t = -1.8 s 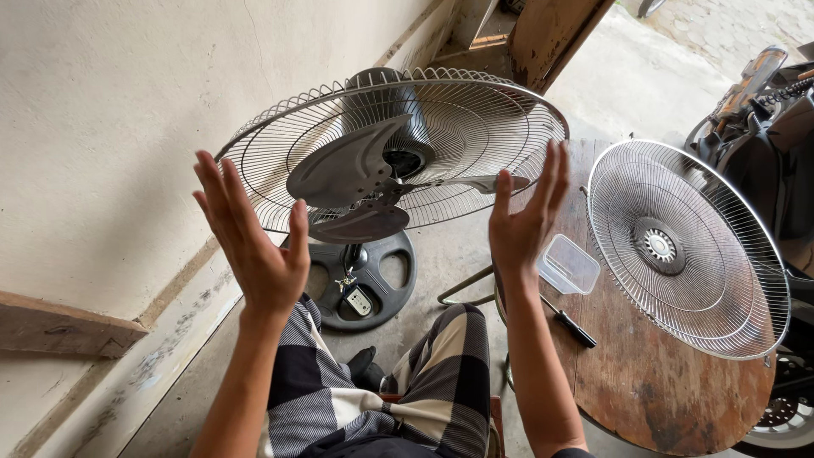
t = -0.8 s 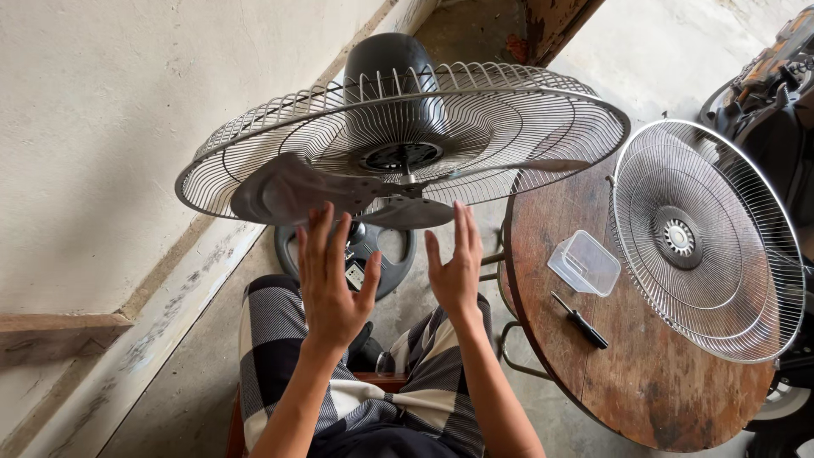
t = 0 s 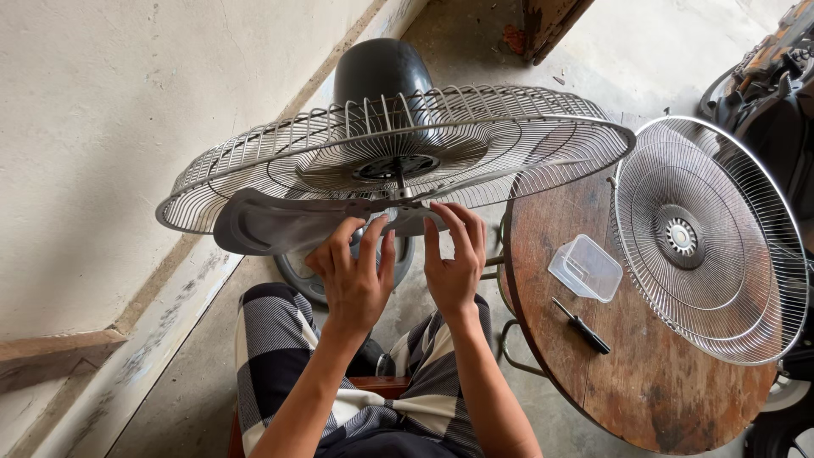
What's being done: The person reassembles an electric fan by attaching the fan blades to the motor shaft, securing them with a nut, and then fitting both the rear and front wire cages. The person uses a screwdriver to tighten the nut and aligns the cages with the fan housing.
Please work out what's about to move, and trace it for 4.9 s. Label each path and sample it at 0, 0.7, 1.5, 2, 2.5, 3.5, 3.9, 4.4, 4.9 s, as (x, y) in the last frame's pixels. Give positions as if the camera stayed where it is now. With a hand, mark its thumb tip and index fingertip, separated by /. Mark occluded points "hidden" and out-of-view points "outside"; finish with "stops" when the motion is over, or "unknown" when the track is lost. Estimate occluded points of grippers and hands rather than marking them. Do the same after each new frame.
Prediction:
left hand: (392, 238)/(383, 220) (396, 230)/(393, 212) (393, 229)/(391, 211) (389, 246)/(380, 228) (387, 252)/(379, 235) (388, 252)/(375, 223) (391, 257)/(383, 226) (380, 244)/(360, 212) (379, 247)/(360, 213)
right hand: (430, 221)/(433, 204) (420, 210)/(419, 202) (420, 205)/(418, 198) (422, 220)/(424, 189) (415, 226)/(431, 188) (414, 234)/(432, 193) (402, 246)/(413, 211) (464, 201)/(471, 183) (460, 223)/(475, 196)

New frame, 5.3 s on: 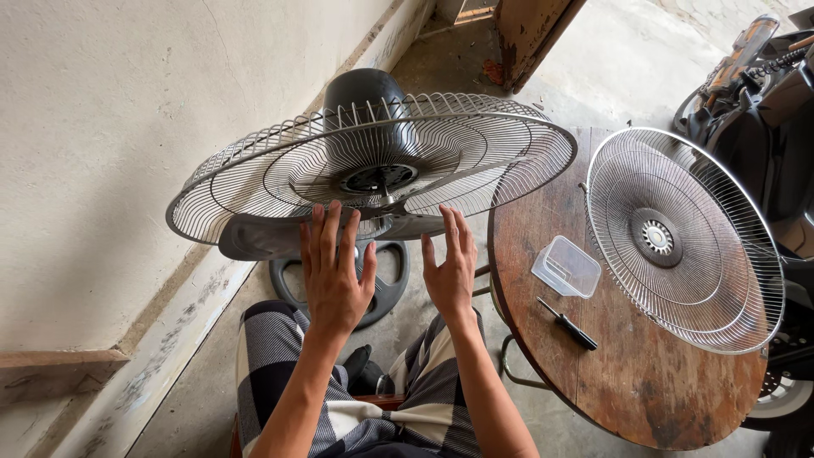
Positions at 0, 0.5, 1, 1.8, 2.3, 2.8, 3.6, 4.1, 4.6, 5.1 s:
left hand: (373, 245)/(355, 213) (385, 258)/(374, 231) (381, 225)/(391, 225) (389, 211)/(399, 212) (385, 210)/(398, 213) (385, 211)/(397, 212) (365, 221)/(377, 225) (363, 230)/(376, 239) stops
right hand: (426, 236)/(445, 206) (419, 236)/(429, 212) (410, 219)/(411, 208) (409, 215)/(409, 206) (409, 216)/(409, 206) (409, 216)/(409, 206) (415, 222)/(405, 199) (404, 223)/(405, 189) (385, 242)/(398, 204) (396, 235)/(402, 204)

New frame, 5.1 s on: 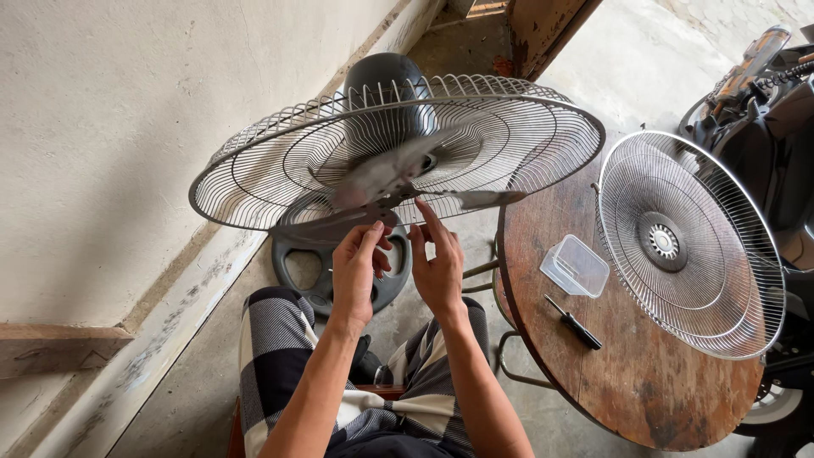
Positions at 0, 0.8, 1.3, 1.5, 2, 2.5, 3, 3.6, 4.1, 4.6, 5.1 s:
left hand: (375, 227)/(389, 234) (394, 215)/(407, 212) (411, 197)/(419, 203) (409, 196)/(418, 205) (407, 194)/(417, 203) (405, 194)/(417, 202) (403, 194)/(416, 201) (391, 211)/(408, 216) (391, 213)/(410, 219) (394, 212)/(413, 211) (394, 209)/(411, 210)
right hand: (411, 228)/(420, 197) (420, 220)/(430, 187) (428, 215)/(426, 198) (432, 213)/(431, 198) (434, 210)/(436, 193) (434, 209)/(437, 184) (434, 209)/(437, 184) (420, 222)/(428, 189) (426, 220)/(430, 193) (420, 219)/(433, 181) (414, 241)/(417, 200)

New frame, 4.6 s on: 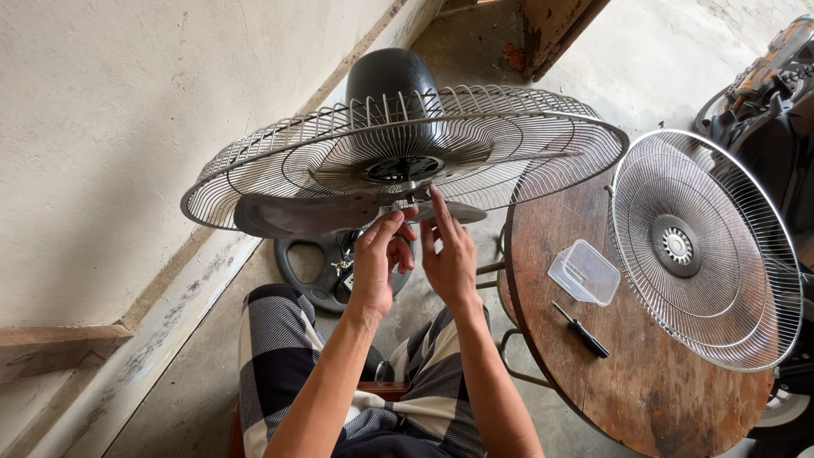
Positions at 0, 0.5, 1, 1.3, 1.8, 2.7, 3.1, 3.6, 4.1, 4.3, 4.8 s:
left hand: (395, 216)/(415, 215) (394, 213)/(413, 213) (408, 201)/(422, 206) (408, 200)/(420, 203) (406, 199)/(417, 207) (395, 208)/(413, 213) (404, 204)/(417, 206) (404, 200)/(417, 203) stops
right hand: (422, 223)/(436, 184) (416, 245)/(420, 203) (438, 222)/(445, 189) (440, 223)/(447, 191) (435, 220)/(430, 187) (428, 232)/(434, 198) (441, 226)/(454, 192) (437, 225)/(445, 193) (434, 223)/(439, 192) (436, 217)/(437, 182) (433, 217)/(438, 181)

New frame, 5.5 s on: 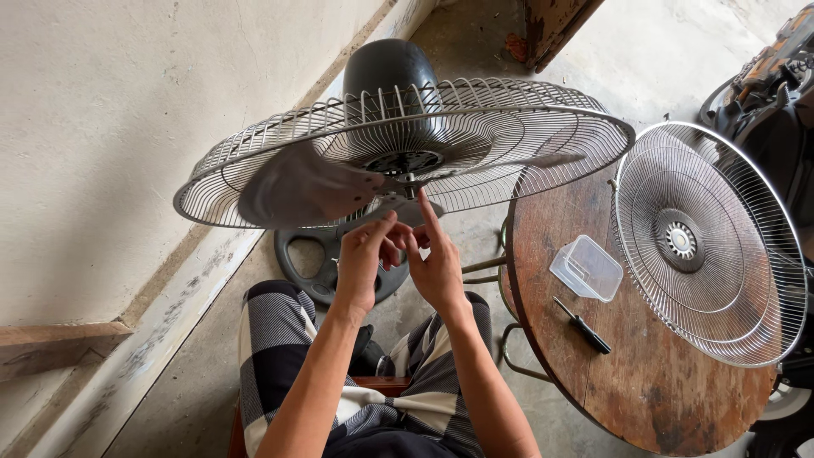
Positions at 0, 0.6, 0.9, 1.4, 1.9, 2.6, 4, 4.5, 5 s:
grey three-blade fan propeller: (403, 187) (400, 187) (401, 189) (403, 191) (402, 194) (386, 182) stops
left hand: (392, 216)/(407, 233) (389, 217)/(404, 226) (390, 218)/(404, 227) (395, 222)/(407, 230) (429, 238)/(430, 239) (491, 311)/(491, 257) (619, 333)/(665, 302) (589, 304)/(631, 283) (572, 278)/(603, 287)
right hand: (408, 238)/(423, 191) (419, 227)/(427, 190) (409, 234)/(426, 191) (412, 242)/(420, 205) (434, 251)/(445, 214) (489, 291)/(521, 253) (643, 368)/(687, 349) (640, 347)/(664, 329) (653, 357)/(656, 335)

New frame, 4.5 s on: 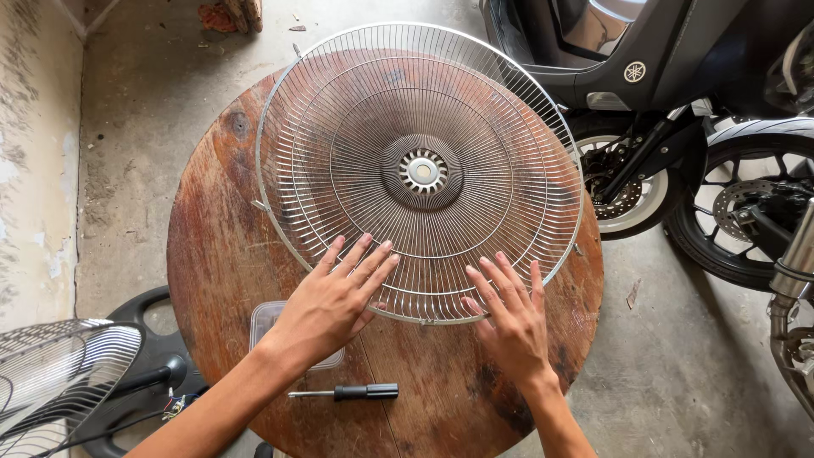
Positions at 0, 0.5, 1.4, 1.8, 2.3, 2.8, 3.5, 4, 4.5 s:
round wire front fan cage: (422, 172) (427, 168) (416, 209) (419, 315) outside outside outside outside outside
left hand: (374, 311)/(397, 253) (350, 287)/(393, 262) (349, 332)/(363, 311) (321, 441)/(324, 447) outside unknown
right hand: (467, 300)/(470, 269) (489, 297)/(471, 277) (506, 339)/(500, 332) (558, 436)/(560, 457) outside outside unknown

